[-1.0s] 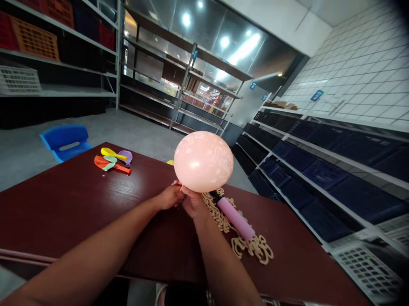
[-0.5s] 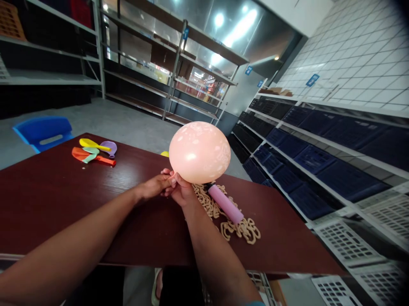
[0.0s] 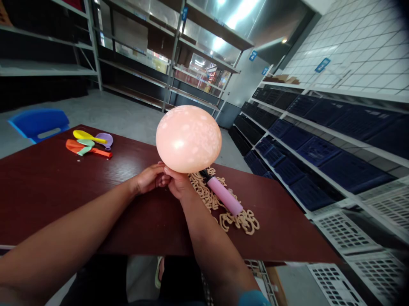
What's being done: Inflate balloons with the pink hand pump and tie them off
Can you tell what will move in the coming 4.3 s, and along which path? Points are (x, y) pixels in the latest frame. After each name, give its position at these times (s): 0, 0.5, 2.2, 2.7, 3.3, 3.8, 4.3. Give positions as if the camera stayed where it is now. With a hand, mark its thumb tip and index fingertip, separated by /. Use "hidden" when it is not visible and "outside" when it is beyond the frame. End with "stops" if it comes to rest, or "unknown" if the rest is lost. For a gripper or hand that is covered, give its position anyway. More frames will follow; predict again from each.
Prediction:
peach-pink balloon: (189, 139) (152, 127) (179, 140) (187, 142) (164, 129) (169, 131) (167, 139)
beige string piece: hidden hidden (187, 166) (123, 135) (152, 160) (159, 162) (159, 165)
left hand: (169, 168)/(165, 172) (151, 151)/(150, 155) (165, 159)/(167, 164) (162, 158)/(159, 165) (161, 160)/(156, 164) (158, 156)/(153, 162) (158, 158)/(161, 166)
right hand: (163, 169)/(161, 165) (189, 168)/(189, 170) (199, 154)/(194, 160) (123, 126)/(125, 118) (164, 162)/(160, 160) (165, 162)/(166, 165) (159, 167)/(158, 167)

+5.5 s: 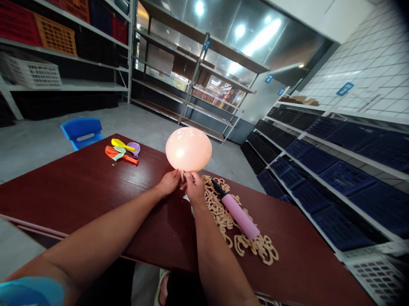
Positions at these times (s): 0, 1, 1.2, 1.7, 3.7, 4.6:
peach-pink balloon: (189, 150) (182, 150) (179, 155) (178, 157) hidden hidden
yellow balloon: (120, 144) (120, 144) (120, 144) (120, 144) (129, 139) (190, 178)
beige string piece: (183, 177) (186, 180) (186, 187) (191, 184) hidden hidden
left hand: (183, 172)/(183, 179) (190, 174)/(185, 183) (192, 182)/(186, 186) (193, 188)/(186, 191) (133, 146)/(135, 141) (182, 167)/(187, 187)
right hand: (187, 174)/(184, 176) (192, 173)/(193, 175) (198, 173)/(197, 175) (201, 173)/(200, 175) (181, 179)/(181, 182) (191, 174)/(188, 171)

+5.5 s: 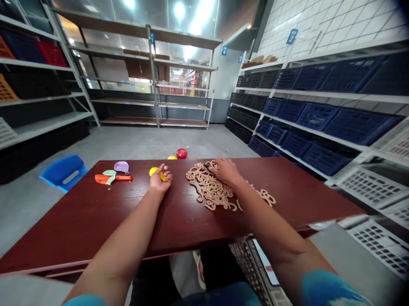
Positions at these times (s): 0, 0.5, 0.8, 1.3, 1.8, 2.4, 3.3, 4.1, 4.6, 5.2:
yellow balloon: (157, 173) (150, 177) (144, 177) (139, 175) (139, 181) (143, 180) (144, 122) (178, 142) (134, 113) (159, 132)
pink hand pump: (229, 175) (211, 184) (202, 190) (197, 187) (186, 182) (183, 177) (192, 164) stops
left hand: (164, 167)/(163, 165) (163, 166)/(163, 162) (162, 166)/(161, 162) (163, 165)/(156, 163) (159, 165)/(161, 165) (143, 165)/(150, 175) (139, 116)/(135, 125) (162, 129)/(161, 139) (134, 111)/(137, 122) (163, 132)/(166, 143)
right hand: (209, 169)/(213, 165) (212, 193)/(213, 178) (202, 200)/(203, 184) (197, 197)/(198, 183) (188, 191)/(188, 177) (191, 184)/(193, 172) (195, 175)/(198, 168) stops

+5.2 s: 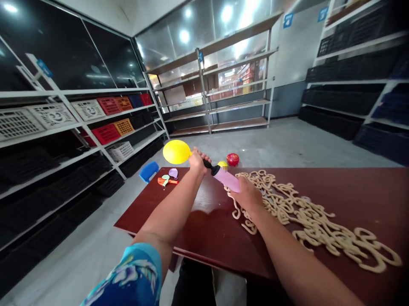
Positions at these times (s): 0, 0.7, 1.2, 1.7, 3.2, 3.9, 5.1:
yellow balloon: (177, 152) (168, 146) (157, 136) (155, 162) (147, 157) (163, 170) (159, 159)
left hand: (195, 146)/(199, 155) (191, 143)/(189, 150) (182, 134)/(182, 143) (180, 152)/(183, 162) (176, 149)/(181, 159) (188, 159)/(195, 169) (188, 158)/(192, 168)
right hand: (231, 189)/(236, 180) (233, 191)/(234, 182) (234, 186)/(236, 178) (243, 187)/(242, 177) (238, 189)/(237, 178) stops

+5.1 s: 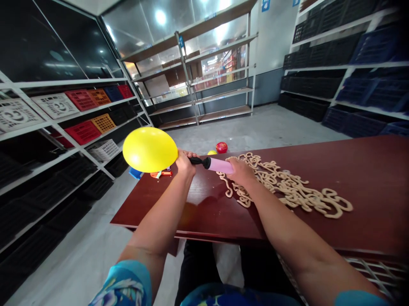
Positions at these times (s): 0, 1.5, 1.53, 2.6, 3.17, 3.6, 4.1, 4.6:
yellow balloon: (150, 150) (105, 149) (109, 150) (113, 146) (127, 145) (127, 158) (134, 148) (108, 151)
pink hand pump: (219, 166) (227, 162) (227, 162) (225, 163) (221, 162) (220, 165) (216, 166) (219, 163)
left hand: (180, 146)/(185, 155) (153, 132)/(162, 144) (156, 133)/(165, 145) (159, 133)/(165, 145) (170, 140)/(175, 151) (166, 143)/(172, 153) (172, 145)/(177, 155) (162, 139)/(170, 150)

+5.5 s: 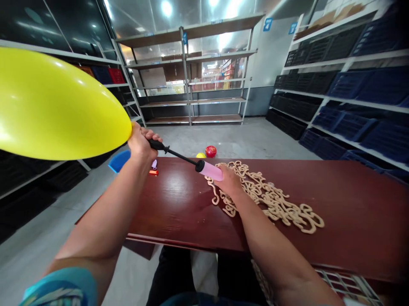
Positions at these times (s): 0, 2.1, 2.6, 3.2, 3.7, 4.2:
yellow balloon: (54, 106) (219, 158) (244, 146) (179, 131) (186, 133) (208, 144)
pink hand pump: (210, 171) (248, 195) stops
beige string piece: hidden hidden hidden (212, 185) (211, 180) (217, 171)
left hand: (134, 118)/(142, 135) (215, 191)/(212, 195) (215, 178)/(215, 185) (190, 163)/(189, 167) (188, 162)/(190, 165) (202, 167)/(204, 171)
right hand: (215, 178)/(217, 167) (207, 183)/(207, 184) (212, 173)/(209, 175) (212, 177)/(212, 178) (214, 175)/(214, 177) (223, 169)/(220, 169)

